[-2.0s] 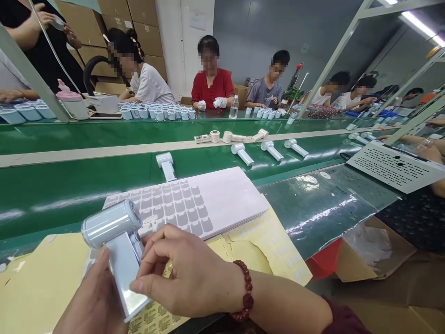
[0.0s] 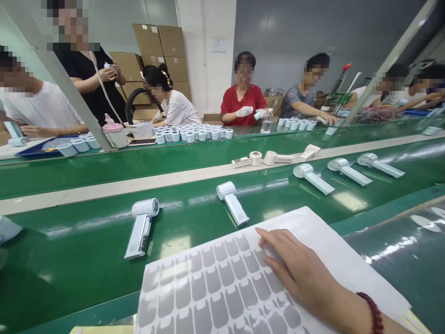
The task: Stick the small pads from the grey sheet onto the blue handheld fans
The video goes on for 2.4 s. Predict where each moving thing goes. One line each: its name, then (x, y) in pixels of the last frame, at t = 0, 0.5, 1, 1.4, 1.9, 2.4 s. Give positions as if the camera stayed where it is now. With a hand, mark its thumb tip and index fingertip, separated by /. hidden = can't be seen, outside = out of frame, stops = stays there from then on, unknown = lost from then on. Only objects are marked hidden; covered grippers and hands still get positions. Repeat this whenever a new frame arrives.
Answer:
light blue handheld fan: (7, 230) (66, 316) outside outside outside outside
right hand: (270, 252)/(254, 235) (262, 252)/(255, 218) unknown

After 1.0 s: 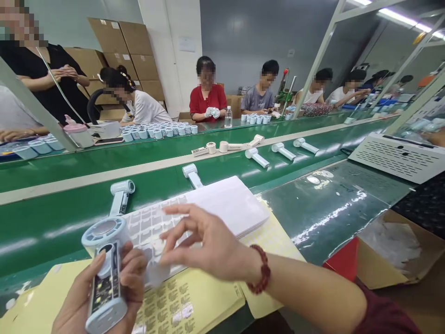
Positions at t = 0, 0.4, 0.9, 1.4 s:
light blue handheld fan: (107, 271) (116, 286) (111, 291) (114, 289)
small grey pad: (157, 273) (124, 328) (115, 333) (116, 330)
left hand: (115, 266)/(126, 246) (122, 267)/(129, 254) (121, 266)/(122, 261) (121, 265)/(123, 262)
right hand: (156, 267)/(162, 213) outside/(135, 256) outside/(127, 260) outside/(127, 260)

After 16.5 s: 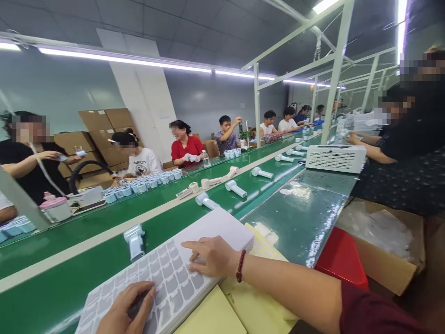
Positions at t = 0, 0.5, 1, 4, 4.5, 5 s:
small grey pad: (189, 267) (192, 273) (197, 258) (205, 262) (192, 252) outside
right hand: (187, 272)/(178, 246) (196, 273)/(185, 242) (196, 250)/(198, 230) (204, 247)/(208, 232) (193, 246)/(195, 224) outside/(143, 291)

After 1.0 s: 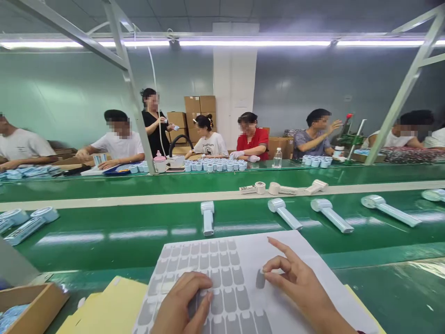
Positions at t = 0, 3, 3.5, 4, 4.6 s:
light blue handheld fan: (32, 225) hidden hidden hidden outside
small grey pad: (261, 278) (269, 290) (259, 270) outside outside
right hand: (264, 271)/(265, 241) (273, 272)/(276, 251) (265, 266)/(266, 235) unknown

